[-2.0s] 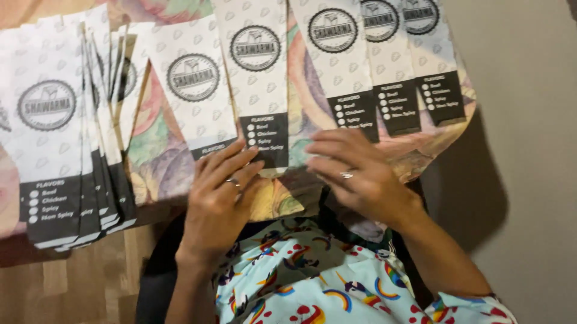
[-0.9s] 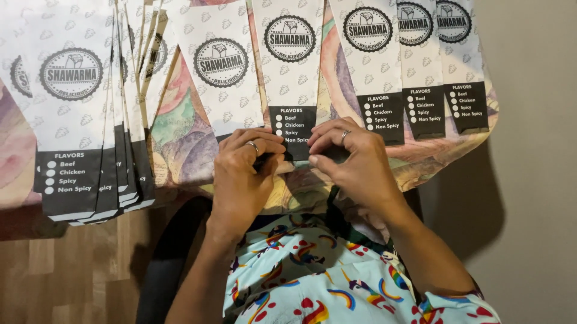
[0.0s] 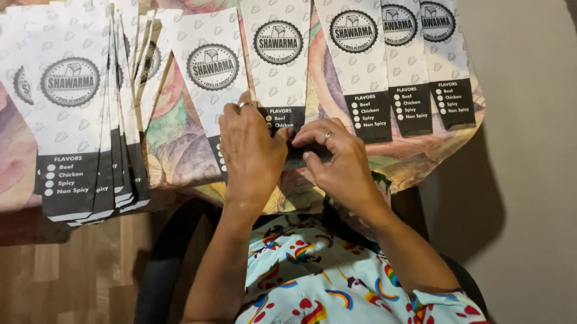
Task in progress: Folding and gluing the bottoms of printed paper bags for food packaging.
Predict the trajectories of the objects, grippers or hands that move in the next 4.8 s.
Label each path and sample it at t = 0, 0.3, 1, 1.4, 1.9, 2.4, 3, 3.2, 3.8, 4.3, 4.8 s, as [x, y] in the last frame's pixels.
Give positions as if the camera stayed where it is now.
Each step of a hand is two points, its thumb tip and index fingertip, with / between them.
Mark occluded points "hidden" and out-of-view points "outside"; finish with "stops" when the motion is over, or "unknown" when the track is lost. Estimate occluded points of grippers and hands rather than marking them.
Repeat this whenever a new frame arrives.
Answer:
white and black shawarma paper bag: [279, 72] [281, 73] [280, 72] [278, 70] [316, 66] [321, 66] [317, 68] stops
white and black shawarma paper bag: [218, 92] [218, 92] [218, 92] [218, 92] [218, 94] [219, 94] [225, 87] [244, 85] [277, 76] stops
left hand: [286, 131]/[259, 117] [281, 128]/[261, 121] [282, 129]/[261, 114] [284, 125]/[265, 102] [246, 137]/[222, 113] [252, 167]/[212, 150] [249, 149]/[239, 136] [266, 151]/[253, 143] [283, 147]/[277, 142] [289, 155]/[280, 148] [289, 161]/[287, 158]
right hand: [304, 152]/[294, 146] [306, 152]/[294, 145] [318, 103]/[321, 69] [301, 76]/[299, 70] [350, 75]/[346, 67] [351, 74]/[347, 67] [305, 124]/[304, 117] [277, 117]/[283, 107] [299, 106]/[297, 95] [301, 108]/[304, 95] [302, 163]/[302, 150]

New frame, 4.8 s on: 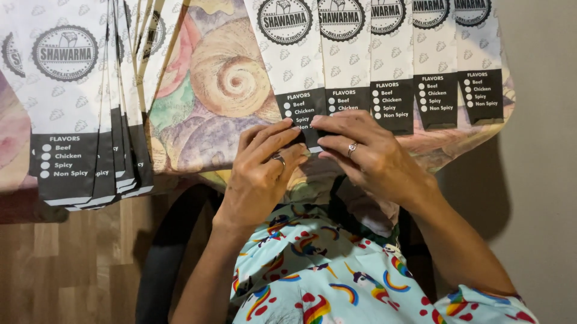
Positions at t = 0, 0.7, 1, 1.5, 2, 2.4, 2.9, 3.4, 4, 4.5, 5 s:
white and black shawarma paper bag: [66, 93] [66, 93] [66, 93] [66, 93] [66, 93] [66, 93] [66, 93] [73, 89] [166, 63] [176, 58] [139, 84]
left hand: [305, 152]/[303, 150] [307, 143]/[298, 150] [297, 146]/[301, 139] [292, 152]/[300, 131] [293, 150]/[301, 134] [297, 145]/[308, 131] [201, 128]/[195, 104] [70, 131]/[24, 130] [190, 102]/[174, 83] [175, 88]/[147, 47] [140, 14]/[121, 31]
right hand: [319, 155]/[320, 141] [317, 142]/[322, 143] [321, 141]/[323, 141] [321, 144]/[314, 133] [336, 123]/[331, 115] [345, 140]/[348, 135] [351, 129]/[346, 133] [298, 142]/[297, 135] [289, 118]/[285, 114] [253, 132]/[236, 108] [176, 174]/[162, 119]

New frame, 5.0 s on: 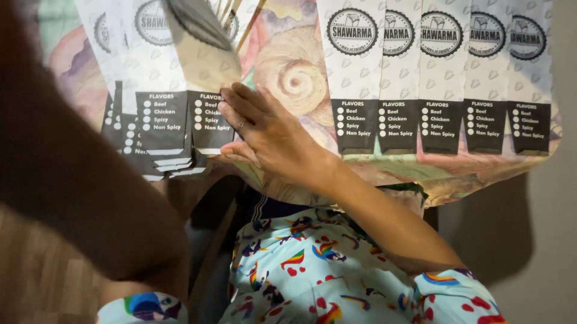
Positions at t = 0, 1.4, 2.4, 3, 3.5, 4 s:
white and black shawarma paper bag: [209, 67] [302, 64] [307, 65] stops
left hand: [230, 4]/[211, 17] [301, 99]/[287, 71] [306, 143]/[303, 148] [306, 145]/[303, 142] [243, 119]/[233, 103] [202, 82]/[193, 81]
right hand: [222, 156]/[219, 104] [319, 147]/[318, 146] [317, 143]/[321, 148] [317, 146]/[319, 145] [325, 151]/[320, 146] [328, 147]/[319, 145]

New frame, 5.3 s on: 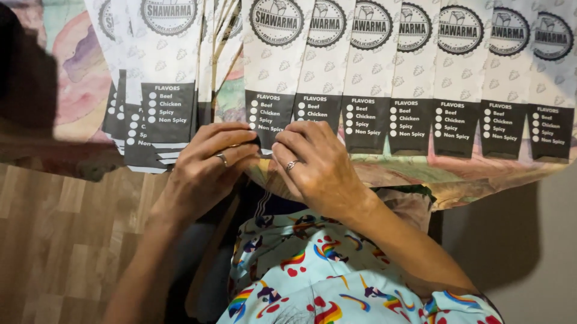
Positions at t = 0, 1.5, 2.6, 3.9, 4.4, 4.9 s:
left hand: [255, 150]/[257, 150] [262, 139]/[254, 141] [354, 245]/[359, 240] [364, 181]/[361, 151] unknown
right hand: [272, 150]/[275, 147] [273, 142]/[280, 138] [486, 91]/[490, 86] [472, 221]/[413, 203] outside outside

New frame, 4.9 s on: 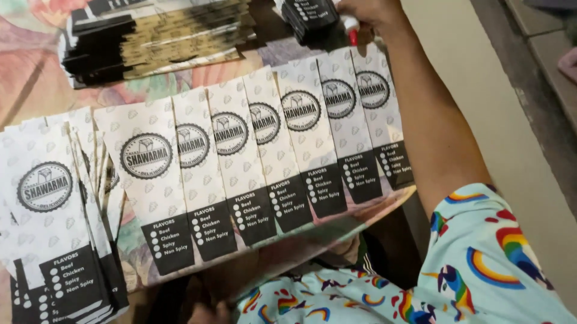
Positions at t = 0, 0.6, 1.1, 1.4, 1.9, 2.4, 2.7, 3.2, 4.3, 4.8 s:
white glue bottle with red tip: [347, 13] [491, 104] [482, 163] [470, 171] [458, 177] [488, 176] [463, 178] [466, 177] [437, 187] [434, 192]
left hand: [228, 301]/[213, 289] [382, 193]/[379, 191] [395, 187]/[392, 181] [390, 194]/[390, 180] [384, 196]/[386, 182] [395, 184]/[391, 176] [389, 184]/[392, 184] [380, 180]/[388, 184] [357, 208]/[354, 192] [359, 211]/[354, 194]
right hand: [337, 10]/[345, 15] [484, 110]/[505, 88] [464, 172]/[487, 151] [451, 180]/[478, 161] [436, 186]/[467, 173] [472, 184]/[500, 186] [442, 185]/[471, 174] [444, 185]/[473, 174] [420, 196]/[448, 180] [411, 199]/[440, 183]

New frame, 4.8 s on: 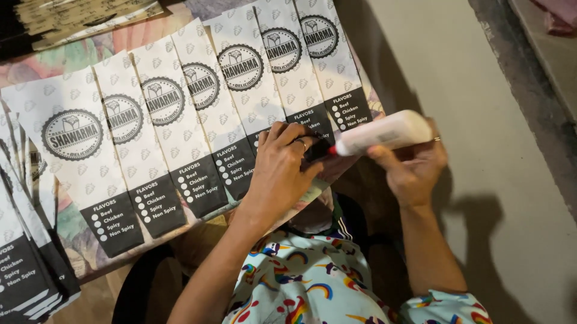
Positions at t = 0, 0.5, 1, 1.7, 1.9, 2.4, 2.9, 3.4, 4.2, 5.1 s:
white glue bottle with red tip: [382, 134] [375, 136] [410, 127] [335, 152] [319, 158] [347, 151] [348, 151] [326, 154] [322, 158] [315, 161]
left hand: [317, 167]/[310, 150] [307, 152]/[306, 152] [294, 148]/[311, 148] [283, 190]/[274, 171] [281, 192]/[270, 175] [282, 175]/[276, 167] [268, 173]/[277, 172] [242, 194]/[237, 183] [245, 193]/[235, 184] [201, 198]/[202, 191]
right hand: [364, 147]/[394, 126] [361, 148]/[390, 130] [398, 138]/[429, 125] [322, 170]/[348, 144] [306, 175]/[331, 149] [326, 166]/[362, 140] [330, 166]/[364, 141] [320, 169]/[343, 139] [307, 177]/[341, 142] [312, 177]/[345, 149]

